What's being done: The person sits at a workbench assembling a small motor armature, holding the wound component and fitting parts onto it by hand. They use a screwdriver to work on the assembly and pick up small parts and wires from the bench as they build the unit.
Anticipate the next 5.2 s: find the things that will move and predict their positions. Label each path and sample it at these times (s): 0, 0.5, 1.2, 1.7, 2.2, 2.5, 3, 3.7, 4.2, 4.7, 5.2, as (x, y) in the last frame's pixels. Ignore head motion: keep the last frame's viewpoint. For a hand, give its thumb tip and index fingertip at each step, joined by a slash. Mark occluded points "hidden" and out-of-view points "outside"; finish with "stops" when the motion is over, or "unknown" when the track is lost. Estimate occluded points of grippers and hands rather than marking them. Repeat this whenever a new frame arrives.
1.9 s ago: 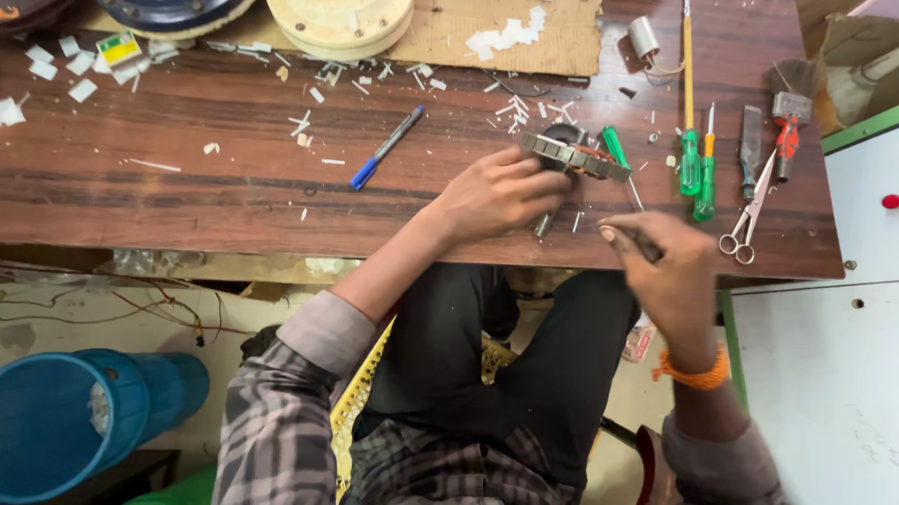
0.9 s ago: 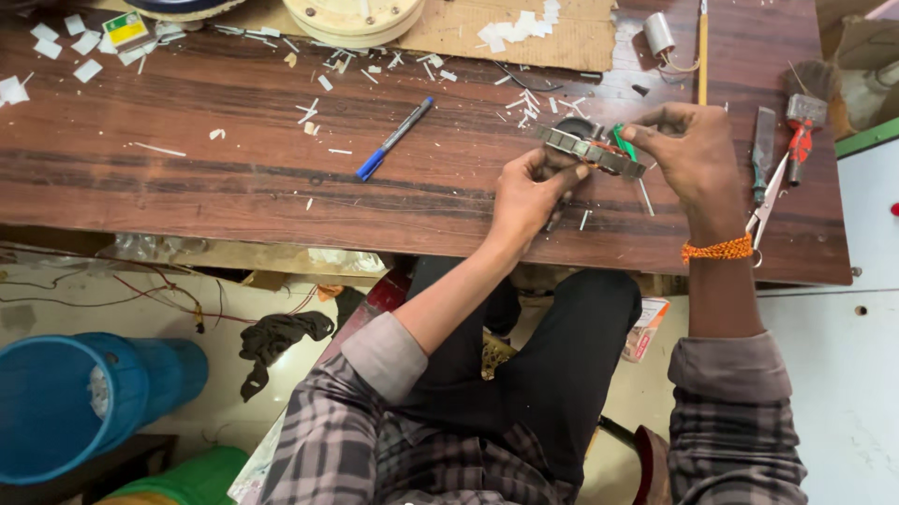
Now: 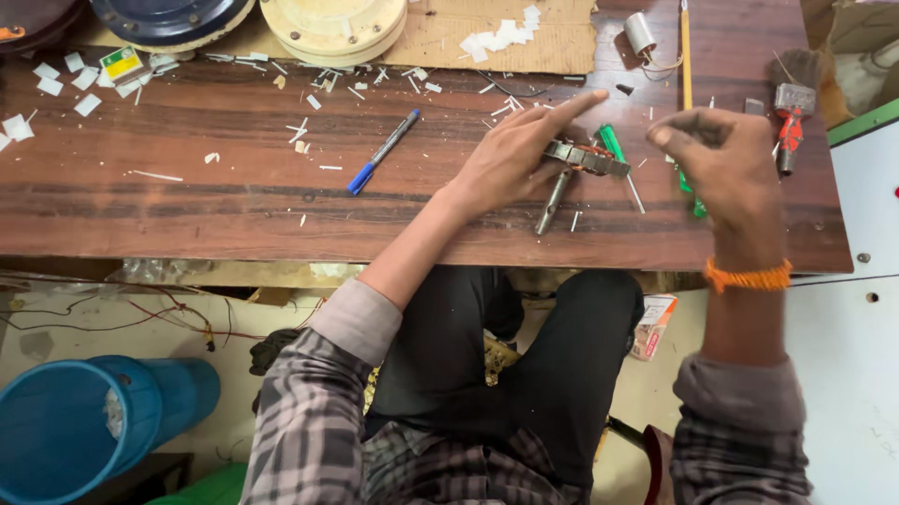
motor stator with copper windings and shaft: (582, 159) (579, 161) (568, 169) (563, 165) (576, 163) (581, 171) (576, 170) (568, 167) (564, 162) (576, 164) (577, 172)
thin copper wire strand: (648, 130) (594, 196) (555, 236) (580, 176) (600, 129) (649, 129) (593, 214) (583, 241) (573, 144) (608, 136) (639, 165)
left hand: (568, 166)/(598, 85) (574, 175)/(598, 143) (538, 226)/(553, 218) (555, 207)/(552, 198) (571, 177)/(563, 189) (569, 196)/(571, 163) (568, 185)/(590, 109) (540, 206)/(555, 197) (560, 199)/(558, 194) (568, 182)/(559, 179) (577, 186)/(607, 114)
right hand: (647, 134)/(649, 130) (600, 199)/(608, 191) (562, 245)/(568, 237) (596, 178)/(609, 174) (604, 119)/(606, 115) (655, 127)/(655, 123) (604, 219)/(607, 210) (587, 244)/(594, 237) (584, 142)/(591, 135) (617, 132)/(626, 126) (649, 169)/(651, 161)

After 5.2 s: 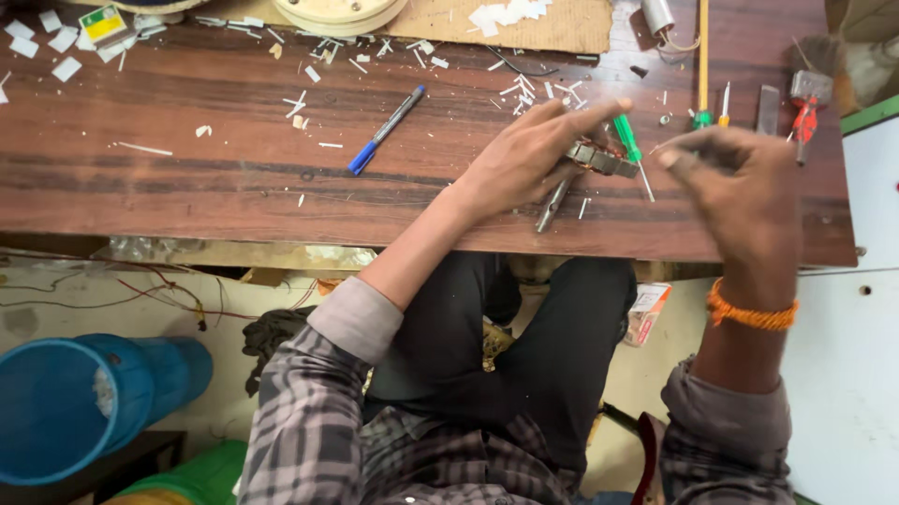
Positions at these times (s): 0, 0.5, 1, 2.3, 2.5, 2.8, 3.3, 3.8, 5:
thin copper wire strand: (652, 151) (580, 196) (578, 218) (674, 112) (676, 134) (585, 214) (571, 221) (598, 188) (643, 125)
left hand: (586, 172)/(623, 96) (571, 166)/(639, 103) (559, 202)/(589, 183) (587, 171)/(627, 114) (580, 165)/(616, 93) (580, 170)/(613, 133) (561, 214)/(594, 185) (561, 198)/(573, 182) (580, 176)/(616, 113)
right hand: (662, 156)/(664, 148) (584, 197)/(588, 187) (589, 228)/(591, 221) (681, 111)/(685, 102) (687, 139)/(689, 131) (594, 214)/(599, 205) (578, 226)/(584, 221) (605, 196)/(615, 186) (646, 127)/(654, 124)

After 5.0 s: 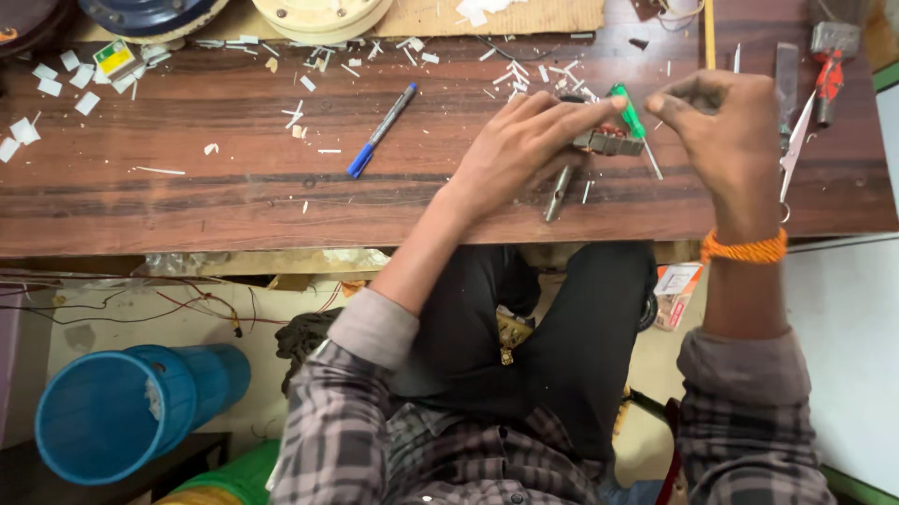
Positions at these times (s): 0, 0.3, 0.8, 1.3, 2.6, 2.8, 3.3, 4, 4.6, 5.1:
thin copper wire strand: (648, 100) (615, 150) (590, 197) (644, 197) (659, 132) (615, 172) (580, 203) (595, 107) (648, 88) (616, 160)
left hand: (583, 159)/(610, 91) (578, 154)/(592, 82) (571, 181)/(613, 164) (563, 191)/(575, 176) (582, 159)/(604, 77) (583, 158)/(605, 110) (576, 190)/(620, 163) (572, 163)/(563, 152) (588, 163)/(589, 141) (581, 157)/(610, 73)
right hand: (651, 102)/(659, 98) (628, 155)/(630, 142) (588, 194)/(591, 183) (654, 207)/(660, 191) (668, 134)/(667, 127) (624, 180)/(629, 169) (592, 205)/(599, 205) (603, 102)/(611, 94) (656, 86)/(669, 80) (628, 166)/(634, 154)

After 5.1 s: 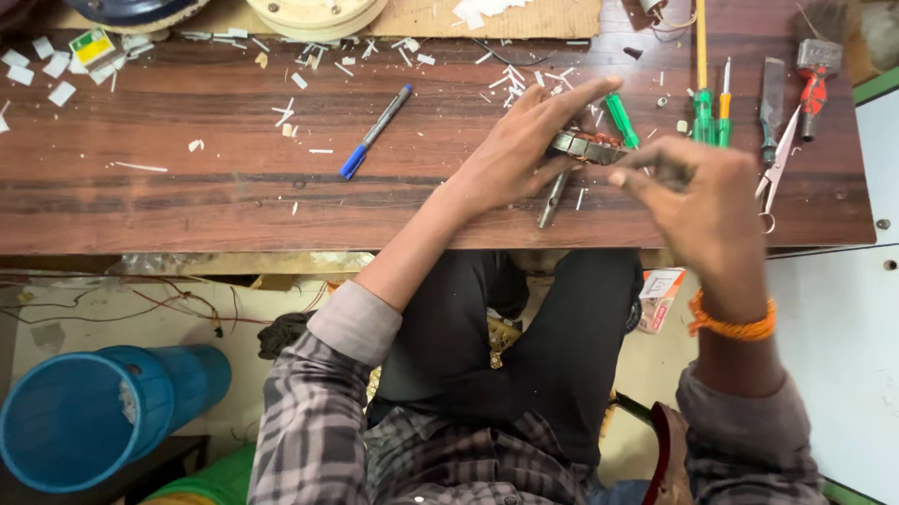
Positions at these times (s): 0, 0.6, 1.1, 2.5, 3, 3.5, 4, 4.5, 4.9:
thin copper wire strand: (610, 168) (582, 205) (590, 140) (581, 206) (585, 233) (589, 135) (612, 97) (672, 124) (582, 199)
left hand: (574, 163)/(607, 82) (558, 199)/(586, 189) (560, 184)/(550, 181) (575, 163)/(619, 85) (560, 196)/(581, 175) (563, 186)/(555, 183) (567, 162)/(562, 158) (585, 166)/(619, 98) (572, 166)/(610, 97)
right hand: (622, 175)/(627, 163) (587, 216)/(591, 216) (605, 145)/(616, 140) (592, 206)/(592, 199) (588, 236)/(596, 230) (599, 136)/(611, 132) (624, 91)/(633, 83) (678, 129)/(678, 122) (594, 197)/(600, 188)

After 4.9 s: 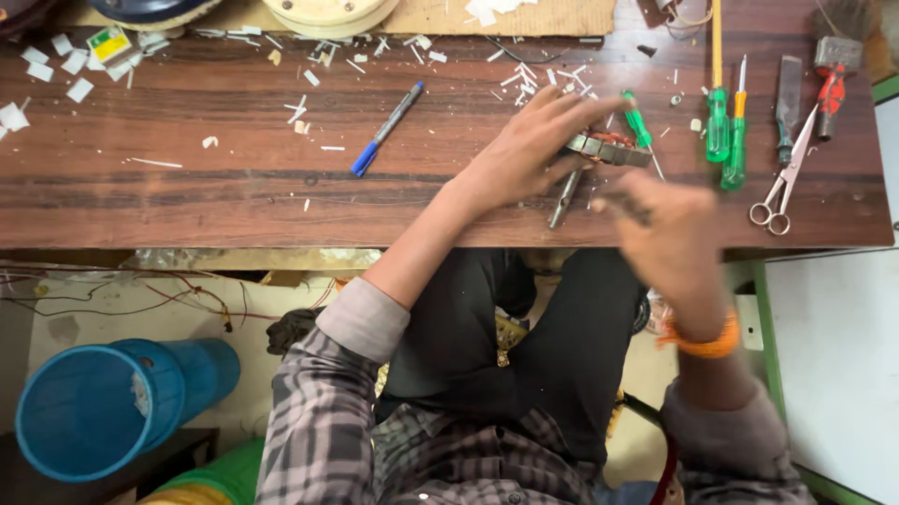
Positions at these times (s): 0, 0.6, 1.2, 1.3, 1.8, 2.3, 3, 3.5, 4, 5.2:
motor stator with copper windings and shaft: (598, 149) (593, 142) (583, 136) (585, 135) (595, 139) (598, 149) (597, 143) (590, 141) (590, 137) (600, 142)
thin copper wire strand: (593, 198) (585, 213) (597, 122) (600, 115) (614, 104) (676, 127) (583, 202) (635, 206) (604, 113) (672, 100)
left hand: (583, 165)/(623, 95) (566, 194)/(604, 170) (580, 180)/(574, 173) (582, 172)/(579, 168) (583, 154)/(577, 155) (597, 162)/(631, 86) (575, 191)/(594, 184) (566, 197)/(587, 182) (582, 155)/(590, 144) (594, 154)/(632, 71)
right hand: (606, 196)/(612, 187) (593, 220)/(597, 214) (605, 119)/(613, 113) (606, 109)/(612, 103) (624, 98)/(634, 89) (686, 128)/(687, 127) (593, 203)/(599, 201) (647, 213)/(652, 208) (612, 111)/(614, 106) (673, 98)/(679, 92)

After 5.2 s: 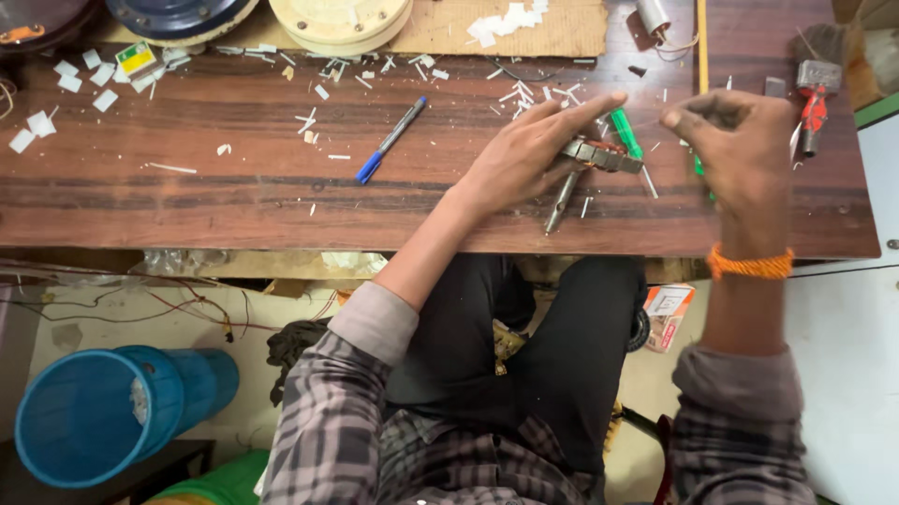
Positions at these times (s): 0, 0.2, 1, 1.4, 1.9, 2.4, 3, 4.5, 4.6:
thin copper wire strand: (662, 116) (627, 157) (606, 229) (593, 166) (631, 110) (648, 150) (578, 206) (653, 114) (660, 115)
left hand: (588, 166)/(621, 87) (578, 170)/(613, 99) (564, 203)/(583, 192) (572, 197)/(561, 188) (578, 166)/(567, 170) (585, 171)/(612, 104) (563, 192)/(594, 183) (587, 167)/(594, 128) (591, 165)/(627, 122)
right hand: (662, 115)/(668, 109) (639, 161)/(642, 152) (610, 231)/(618, 228) (606, 170)/(617, 163) (634, 106)/(644, 99) (661, 155)/(658, 148) (591, 212)/(595, 213) (657, 114)/(657, 110) (664, 116)/(664, 113)

